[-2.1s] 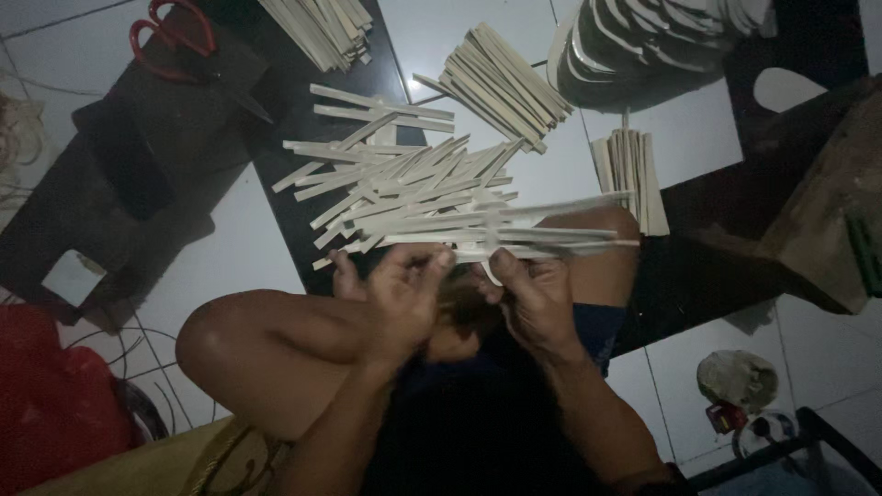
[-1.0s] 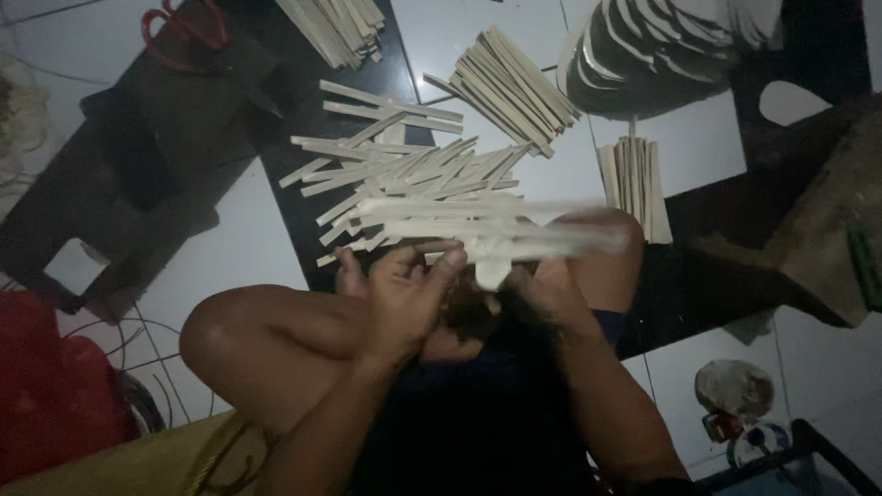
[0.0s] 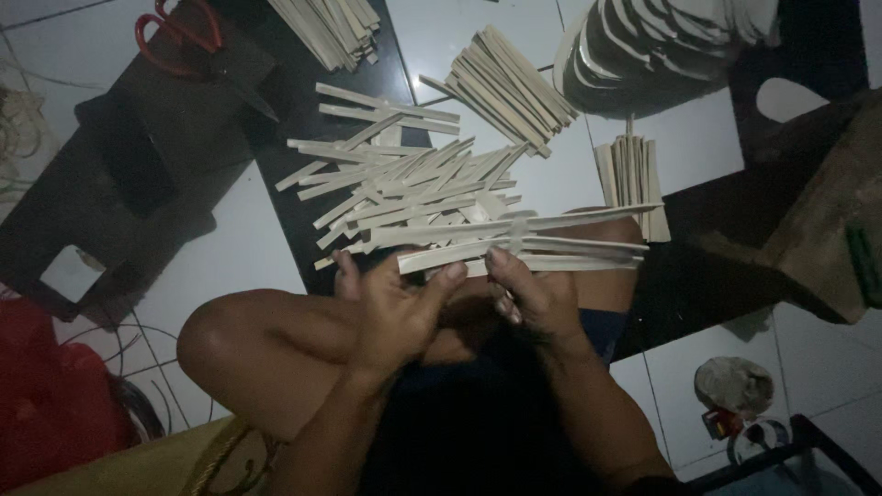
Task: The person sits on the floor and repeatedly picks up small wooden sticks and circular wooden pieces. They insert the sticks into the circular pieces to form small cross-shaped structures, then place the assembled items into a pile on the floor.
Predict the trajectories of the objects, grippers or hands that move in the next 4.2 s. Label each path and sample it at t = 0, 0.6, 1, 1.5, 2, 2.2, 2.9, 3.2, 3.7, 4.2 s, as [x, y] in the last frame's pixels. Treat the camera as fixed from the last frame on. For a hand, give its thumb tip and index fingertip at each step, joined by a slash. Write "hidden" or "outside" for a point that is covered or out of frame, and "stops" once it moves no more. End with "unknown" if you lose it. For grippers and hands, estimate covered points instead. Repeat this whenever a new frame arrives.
wooden assembly with several cross sticks: [513, 240] [499, 231] [437, 244] [439, 228] [437, 233] [422, 228] [296, 202] [305, 195] [325, 178] [406, 213]
flat wooden stick: hidden hidden hidden hidden hidden hidden hidden [360, 34] [403, 112] [463, 224]
left hand: [457, 270]/[455, 253] [425, 267]/[431, 250] [438, 240]/[432, 221] [417, 221]/[427, 216] [439, 263]/[439, 243] [424, 243]/[427, 224] [314, 213]/[309, 204] [323, 212]/[324, 207] [338, 198]/[331, 181] [414, 244]/[408, 222]
right hand: [499, 254]/[497, 258] [487, 244]/[483, 261] [454, 259]/[451, 253] [472, 236]/[469, 243] [474, 219]/[465, 232] [451, 235]/[449, 234] [374, 82]/[378, 67] [354, 39]/[364, 32] [447, 206]/[452, 200] [460, 241]/[457, 226]

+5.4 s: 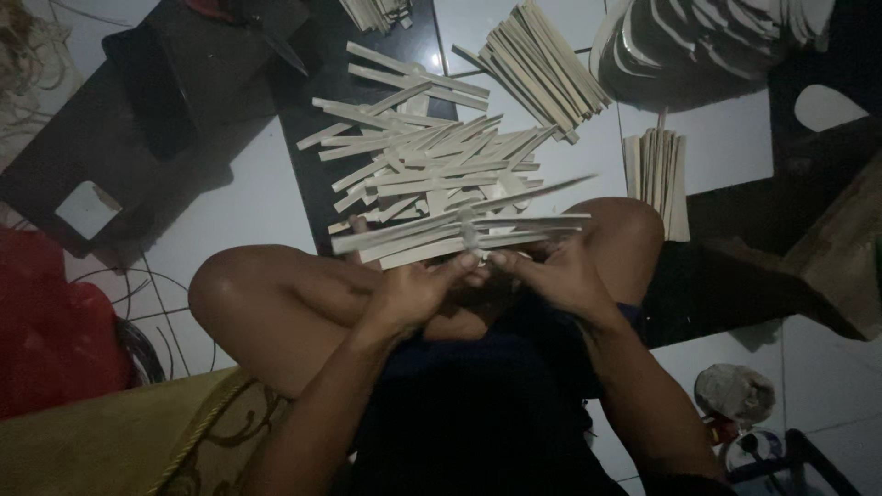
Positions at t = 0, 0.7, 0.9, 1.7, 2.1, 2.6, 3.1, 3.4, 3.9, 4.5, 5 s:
wooden assembly with several cross sticks: [469, 231] [466, 239] [480, 233] [492, 236] [441, 308] [503, 220] [511, 239] [517, 244] [510, 233] [509, 226] [519, 236]
flat wooden stick: [531, 256] [525, 292] [523, 302] [531, 314] [528, 312] [525, 309] [528, 320] [531, 312] [536, 311] hidden hidden
left hand: [471, 253]/[468, 228] [478, 254]/[482, 233] [480, 261]/[487, 246] [482, 265]/[481, 244] [472, 272]/[471, 241] [479, 255]/[486, 257] [489, 266]/[491, 257] [496, 270]/[493, 255] [484, 261]/[484, 236] [487, 269]/[487, 239] [486, 273]/[490, 260]
right hand: [495, 256]/[493, 246] [499, 254]/[495, 242] [493, 256]/[492, 247] [504, 262]/[499, 254] [473, 310]/[458, 280] [513, 248]/[513, 232] [514, 270]/[514, 242] [512, 277]/[509, 256] [507, 261]/[508, 238] [514, 267]/[520, 239] [499, 270]/[506, 241]

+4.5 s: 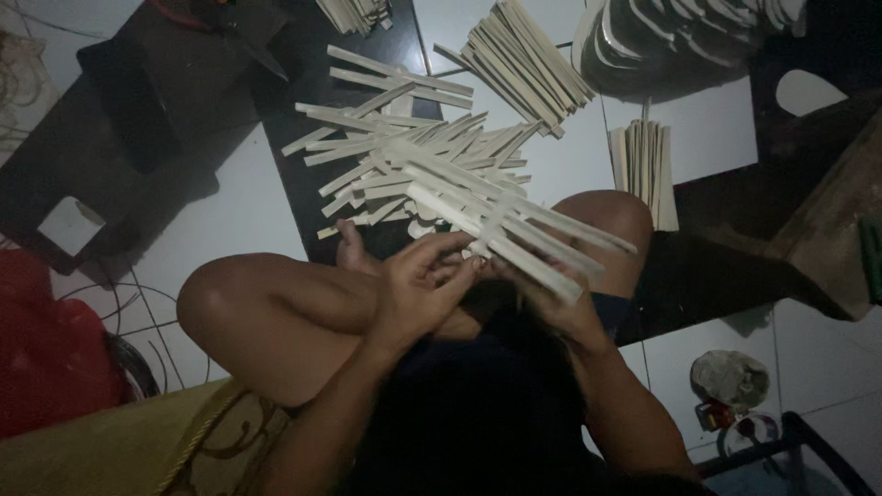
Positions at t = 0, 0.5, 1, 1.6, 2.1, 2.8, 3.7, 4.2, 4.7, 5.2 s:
wooden assembly with several cross sticks: [496, 220] [506, 230] [512, 235] [482, 227] [477, 230] [444, 222] outside stops
flat wooden stick: hidden hidden [466, 260] [441, 254] [449, 257] [442, 251] hidden hidden hidden hidden
long flat wooden stick: hidden hidden hidden hidden hidden hidden hidden [514, 58] [496, 140] [513, 200]
wooden assembly with two cross sticks: hidden hidden hidden hidden hidden hidden hidden hidden [441, 175] [463, 201]
left hand: [474, 265]/[472, 235] [474, 269]/[477, 256] [421, 252]/[421, 246] [455, 253]/[462, 243] [465, 257]/[468, 238] [453, 239]/[452, 225] [401, 199]/[410, 194] [366, 139]/[364, 118] [429, 202]/[432, 172] [435, 210]/[438, 184]
right hand: [501, 262]/[506, 233] [486, 265]/[492, 236] [503, 253]/[497, 235] [494, 266]/[494, 238] [499, 259]/[500, 239] [491, 248]/[488, 232] [525, 103]/[530, 93] [520, 101]/[528, 95] [514, 179]/[519, 159] [487, 229]/[486, 216]

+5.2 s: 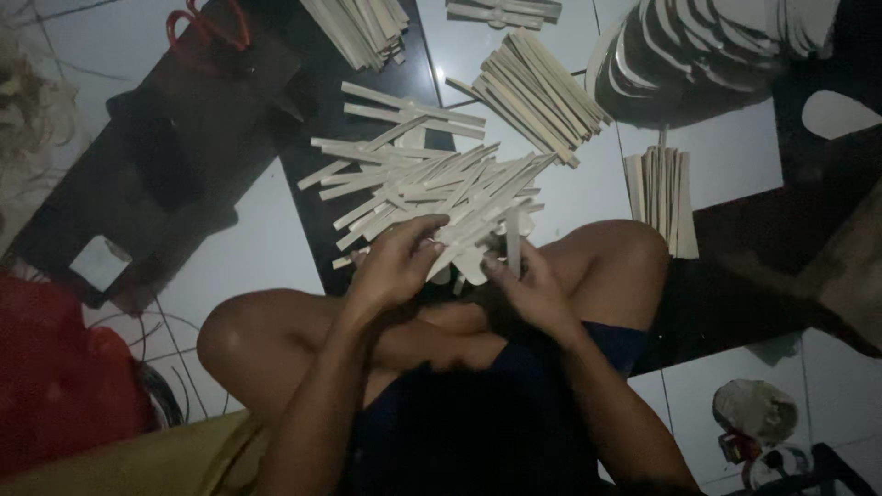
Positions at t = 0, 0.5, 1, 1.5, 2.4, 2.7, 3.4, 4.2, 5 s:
long flat wooden stick: [513, 245] [485, 279] [550, 130] stops
wooden assembly with two cross sticks: [466, 237] [451, 239] [384, 227] [397, 225] [418, 217] [449, 231] [438, 230] [467, 225] [468, 232]
thin wooden stick: hidden hidden hidden [667, 187] [583, 235] [536, 261] [533, 267] [527, 252] hidden
left hand: [438, 248]/[440, 221] [439, 263]/[434, 238] [391, 252]/[382, 240] [406, 251]/[401, 236] [426, 240]/[427, 228] [451, 252]/[453, 248] [451, 251]/[458, 239] [467, 256]/[464, 250] [467, 259]/[468, 235]
right hand: [489, 264]/[488, 250] [472, 265]/[463, 265] [542, 160]/[547, 147] [663, 191]/[675, 191] [578, 225]/[580, 198] [480, 254]/[481, 236] [473, 273]/[472, 251] [497, 260]/[493, 255] [498, 259]/[497, 254]

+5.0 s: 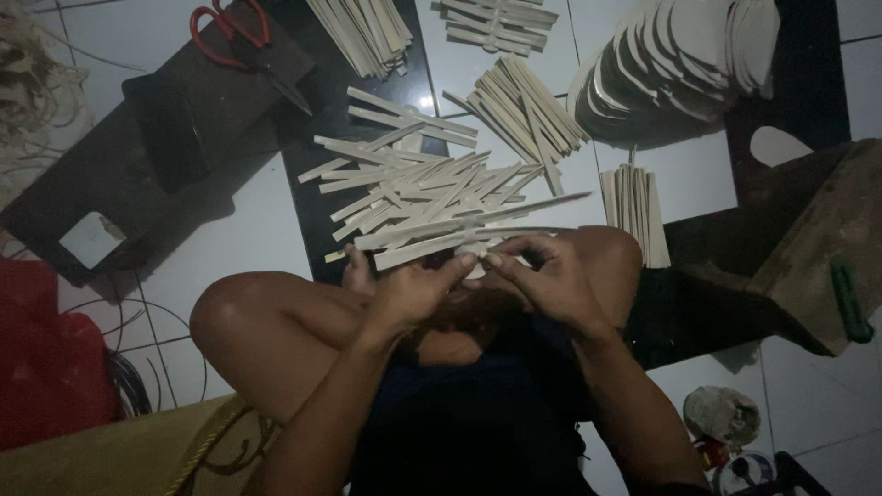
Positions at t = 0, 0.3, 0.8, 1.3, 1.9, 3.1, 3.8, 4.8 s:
wooden assembly with two cross sticks: [470, 234] [475, 241] [463, 261] [469, 239] [470, 242] [478, 250] [472, 255] [482, 258]
left hand: [469, 257]/[469, 238] [471, 266]/[475, 241] [478, 269]/[479, 253] [469, 256]/[474, 240] [471, 261]/[475, 246] [468, 260]/[482, 241] [475, 266]/[482, 248] [475, 277]/[481, 265]

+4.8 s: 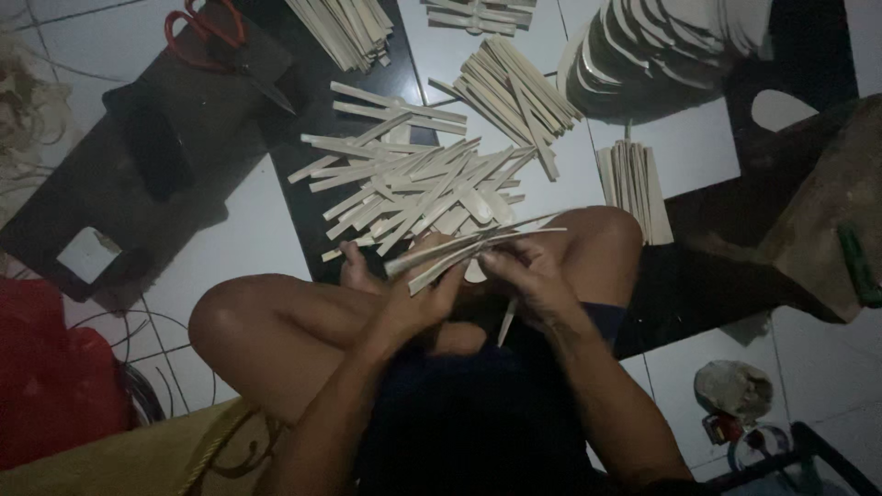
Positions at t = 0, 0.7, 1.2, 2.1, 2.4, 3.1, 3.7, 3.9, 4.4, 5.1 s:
thin wooden stick: [509, 317] hidden hidden [520, 312] [521, 315] [521, 320] [521, 315] [525, 313] [516, 327] [529, 330]
left hand: [465, 266]/[471, 253] [467, 259]/[475, 244] [458, 252]/[458, 238] [461, 264]/[465, 243] [458, 256]/[466, 239] [455, 256]/[456, 243] [465, 265]/[463, 245] stops

